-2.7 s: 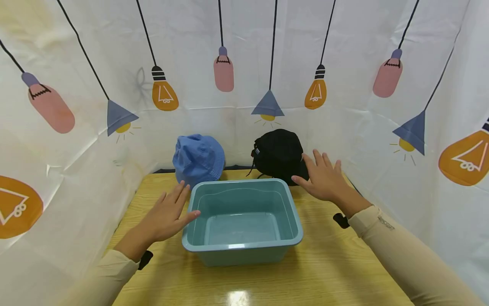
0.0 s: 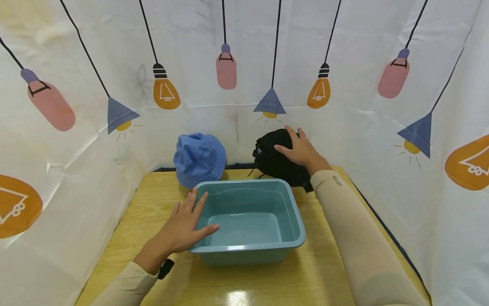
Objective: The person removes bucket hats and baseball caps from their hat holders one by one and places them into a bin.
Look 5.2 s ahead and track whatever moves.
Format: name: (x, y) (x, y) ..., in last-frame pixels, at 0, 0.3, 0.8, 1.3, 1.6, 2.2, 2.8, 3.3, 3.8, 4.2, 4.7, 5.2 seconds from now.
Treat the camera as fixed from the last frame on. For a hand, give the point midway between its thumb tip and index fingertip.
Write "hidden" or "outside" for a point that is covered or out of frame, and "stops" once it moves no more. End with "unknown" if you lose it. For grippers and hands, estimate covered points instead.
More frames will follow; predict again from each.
black baseball cap with white logo: (282, 156) (282, 156) (282, 157) (282, 157) (282, 157) (282, 156) (283, 155) (284, 152) (283, 150) (284, 149) stops

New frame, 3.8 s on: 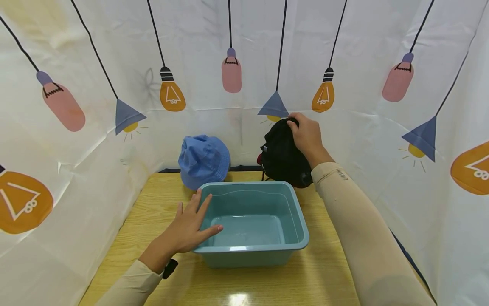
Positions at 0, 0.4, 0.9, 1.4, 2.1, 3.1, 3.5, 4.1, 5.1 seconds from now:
black baseball cap with white logo: (287, 152) (288, 151) (288, 148) (286, 148) (282, 149) (273, 157) (269, 163) (258, 177) (253, 197)
right hand: (290, 117) (292, 112) (293, 109) (289, 109) (285, 109) (275, 119) (270, 125) (261, 139) (249, 163)

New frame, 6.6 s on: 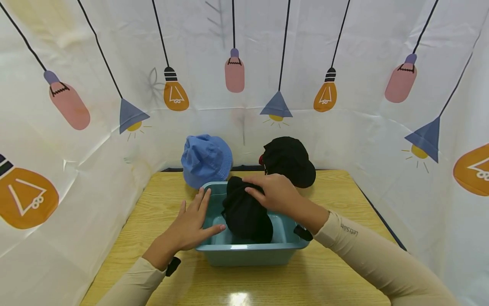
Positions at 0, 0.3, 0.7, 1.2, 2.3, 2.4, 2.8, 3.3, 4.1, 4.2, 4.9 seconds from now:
black baseball cap with white logo: (247, 212) (248, 213) (249, 217) (252, 221) (254, 224) (253, 224) (254, 225) (252, 226) (247, 228) stops
right hand: (244, 186) (243, 190) (243, 192) (243, 198) (237, 204) (237, 204) (235, 208) (232, 212) (232, 219) (233, 219) (236, 227)

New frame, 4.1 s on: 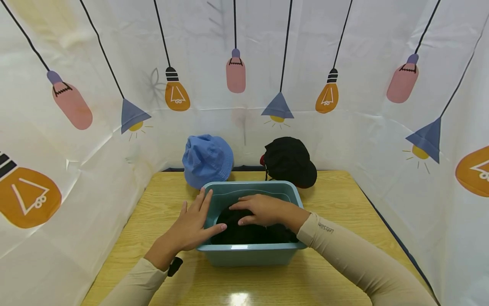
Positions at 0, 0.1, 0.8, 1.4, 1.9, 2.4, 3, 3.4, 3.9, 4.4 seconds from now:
right hand: (234, 219) (235, 219) (237, 227) (237, 236) (239, 234) (242, 222) (243, 207) (252, 193) (259, 181) (269, 163)

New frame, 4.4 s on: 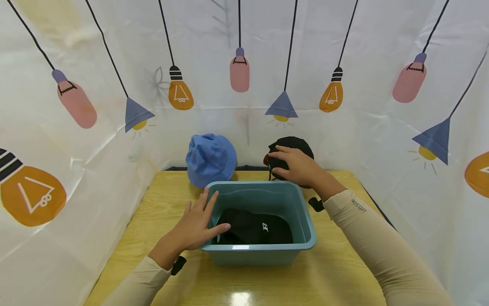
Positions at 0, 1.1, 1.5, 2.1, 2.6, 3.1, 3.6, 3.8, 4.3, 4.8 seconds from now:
right hand: (273, 163) (288, 146) (290, 143) (287, 143) (286, 143) (288, 142) stops

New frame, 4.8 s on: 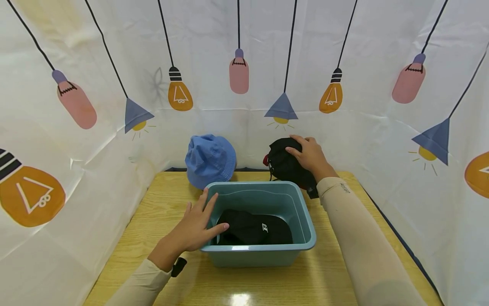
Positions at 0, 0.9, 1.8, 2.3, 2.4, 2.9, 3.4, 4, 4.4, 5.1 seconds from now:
right hand: (291, 141) (292, 139) (294, 139) (299, 140) (299, 140) (300, 138) (300, 136) (299, 135) (299, 131) (305, 122)

